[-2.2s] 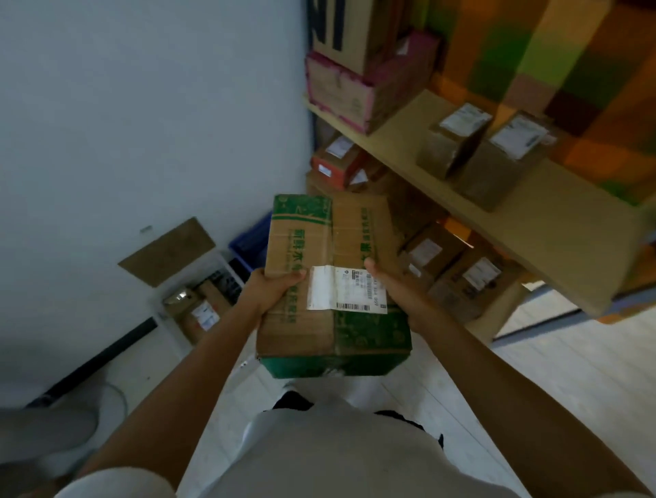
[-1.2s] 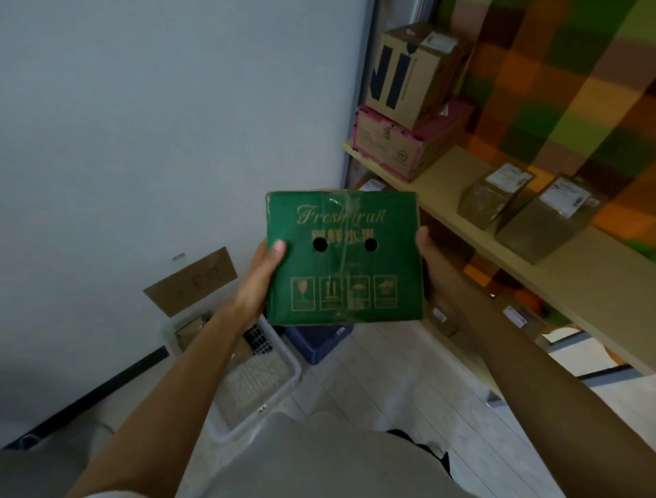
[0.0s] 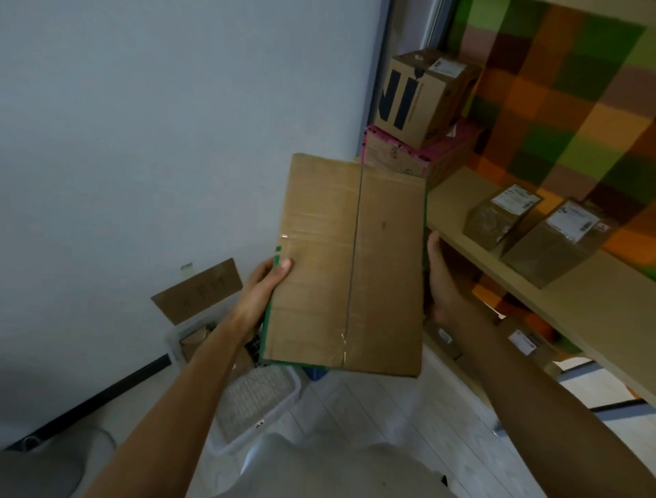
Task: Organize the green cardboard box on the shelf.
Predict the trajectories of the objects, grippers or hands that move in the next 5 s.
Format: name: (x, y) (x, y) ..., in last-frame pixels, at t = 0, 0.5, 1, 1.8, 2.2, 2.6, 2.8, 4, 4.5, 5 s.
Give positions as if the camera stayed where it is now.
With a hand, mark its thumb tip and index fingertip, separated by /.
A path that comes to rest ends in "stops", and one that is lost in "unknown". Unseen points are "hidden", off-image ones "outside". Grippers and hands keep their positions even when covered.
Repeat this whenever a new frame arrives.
green and brown fruit box: (348, 267) (335, 282) (334, 274) (321, 271) (329, 262) (329, 267) (332, 265) (340, 271) (340, 277) (336, 279)
left hand: (291, 258)/(294, 260) (242, 244)/(271, 262) (286, 283)/(274, 264) (227, 246)/(274, 258) (286, 259)/(281, 245) (269, 243)/(289, 258) (230, 229)/(270, 243) (303, 278)/(280, 253) (276, 248)/(275, 250) (282, 275)/(272, 251)
right hand: (428, 235)/(393, 249) (407, 243)/(382, 259) (371, 282)/(374, 266) (419, 235)/(376, 244) (367, 271)/(368, 264) (367, 274)/(366, 270) (423, 232)/(387, 245) (369, 286)/(388, 265) (378, 259)/(383, 264) (382, 269)/(382, 253)

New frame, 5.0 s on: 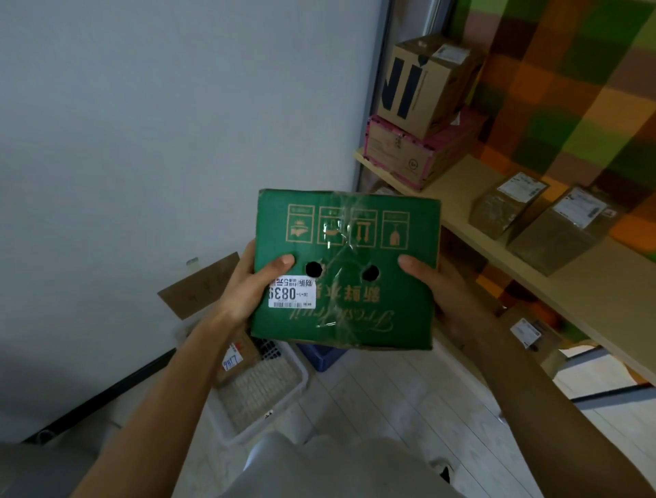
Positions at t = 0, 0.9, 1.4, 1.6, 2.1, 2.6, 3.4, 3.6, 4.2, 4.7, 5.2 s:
green and brown fruit box: (346, 269) (352, 257) (353, 265) (360, 262) (361, 227) (358, 241) (360, 259) (364, 260) (353, 236) (364, 259) (353, 292)
left hand: (293, 265)/(281, 242) (291, 232)/(296, 239) (257, 231)/(291, 240) (280, 238)/(297, 234) (223, 204)/(270, 213) (314, 243)/(294, 234) (307, 258)/(301, 240) (253, 219)/(279, 224) (324, 270)/(295, 238) (289, 274)/(278, 253) (299, 241)/(315, 254)
right hand: (394, 257)/(392, 242) (402, 237)/(395, 242) (463, 234)/(418, 246) (467, 240)/(411, 245) (492, 208)/(436, 218) (390, 257)/(412, 235) (401, 258)/(409, 244) (435, 227)/(418, 234) (387, 258)/(411, 223) (426, 228)/(409, 240) (374, 274)/(375, 262)

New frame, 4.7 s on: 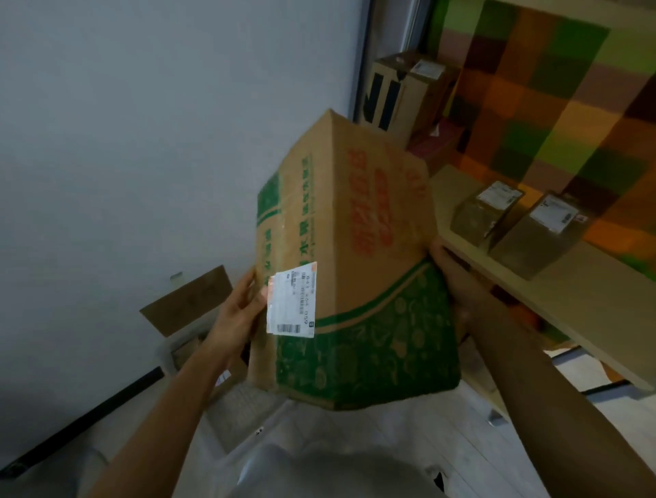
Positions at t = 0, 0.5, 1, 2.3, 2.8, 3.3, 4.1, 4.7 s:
green and brown fruit box: (351, 272) (341, 305) (312, 310) (343, 285) (321, 290) (338, 308) (325, 289) (337, 287)
left hand: (276, 289)/(264, 268) (286, 257)/(302, 268) (294, 290)/(278, 279) (314, 281)/(293, 269) (265, 296)/(269, 297) (285, 282)/(282, 277) (281, 277)/(288, 277) (316, 263)/(298, 256)
right hand: (410, 241)/(394, 252) (362, 286)/(362, 274) (385, 273)/(368, 279) (372, 279)/(388, 267) (406, 265)/(391, 281) (369, 290)/(366, 287) (414, 274)/(384, 286) (382, 277)/(380, 279)

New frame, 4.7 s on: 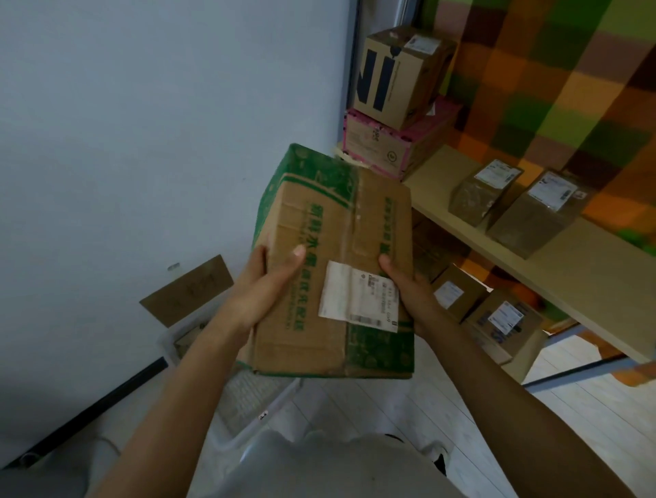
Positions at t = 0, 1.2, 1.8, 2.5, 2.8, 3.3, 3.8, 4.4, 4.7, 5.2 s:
green and brown fruit box: (333, 269) (344, 269) (306, 275) (339, 290) (331, 285) (328, 290) (330, 307) (324, 269) (322, 284) (329, 272)
left hand: (309, 244)/(292, 239) (257, 251)/(241, 242) (277, 279)/(267, 266) (282, 264)/(286, 269) (300, 288)/(274, 270) (262, 282)/(259, 270) (306, 286)/(298, 272) (249, 259)/(224, 240) (279, 290)/(257, 258) (247, 251)/(256, 231)
right hand: (378, 258)/(377, 261) (383, 248)/(376, 248) (376, 232)/(361, 240) (370, 273)/(383, 266) (358, 266)/(381, 249) (403, 251)/(384, 264) (336, 276)/(352, 255) (378, 249)/(369, 260) (352, 260)/(361, 259) (424, 224)/(386, 233)

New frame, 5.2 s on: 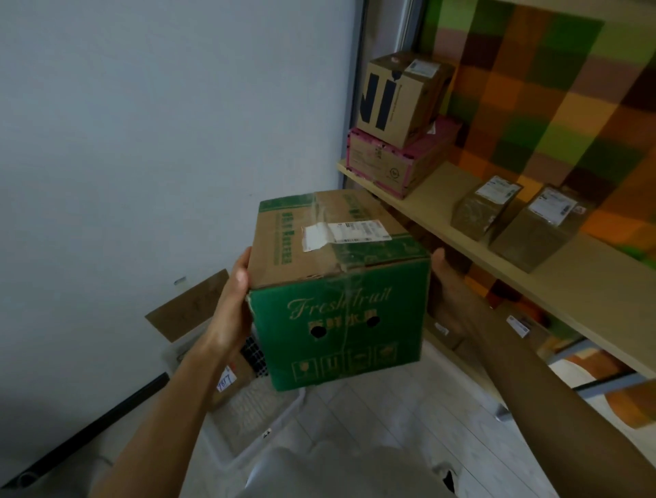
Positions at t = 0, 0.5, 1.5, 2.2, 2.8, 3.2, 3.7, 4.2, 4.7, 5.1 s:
green and brown fruit box: (338, 285) (332, 293) (323, 254) (327, 250) (351, 252) (391, 275) (498, 354) (561, 333) (566, 316) (583, 304)
left hand: (261, 265)/(266, 246) (290, 297)/(278, 272) (282, 259)/(262, 244) (280, 261)/(259, 229) (266, 211)/(291, 234) (366, 238)/(371, 244) (521, 278)/(517, 287) (611, 272)/(606, 273) (611, 235)/(603, 236) outside/(624, 269)
right hand: (430, 239)/(392, 248) (370, 287)/(373, 261) (372, 256)/(376, 248) (380, 256)/(388, 233) (457, 222)/(409, 227) (453, 269)/(455, 257) (624, 349)/(614, 342) outside outside outside

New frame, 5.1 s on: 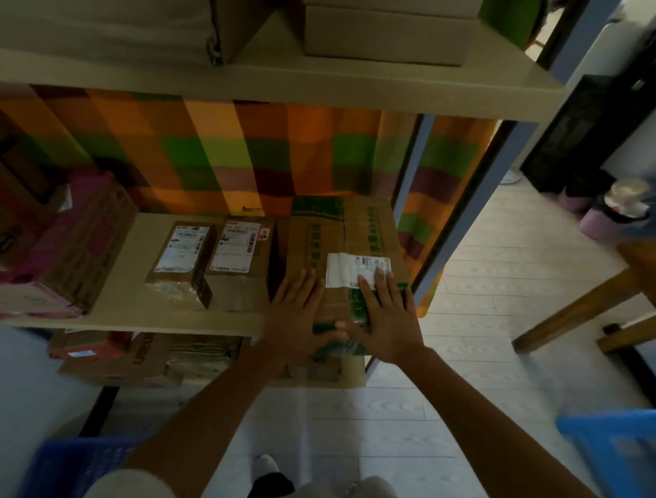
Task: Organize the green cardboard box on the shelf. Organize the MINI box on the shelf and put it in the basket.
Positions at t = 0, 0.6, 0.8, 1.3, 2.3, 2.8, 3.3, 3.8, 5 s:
green and brown fruit box: (345, 272) (344, 254) (355, 262) stops
brown MINI box with dark lettering: (23, 211) (23, 211) (23, 211) (23, 211) (23, 211) outside outside outside outside
left hand: (344, 321)/(319, 286) (337, 280)/(309, 240) (280, 275)/(254, 244) outside outside outside outside outside outside
right hand: (341, 317)/(363, 276) (331, 292)/(357, 238) (276, 271)/(303, 240) outside/(45, 316) outside outside outside outside outside

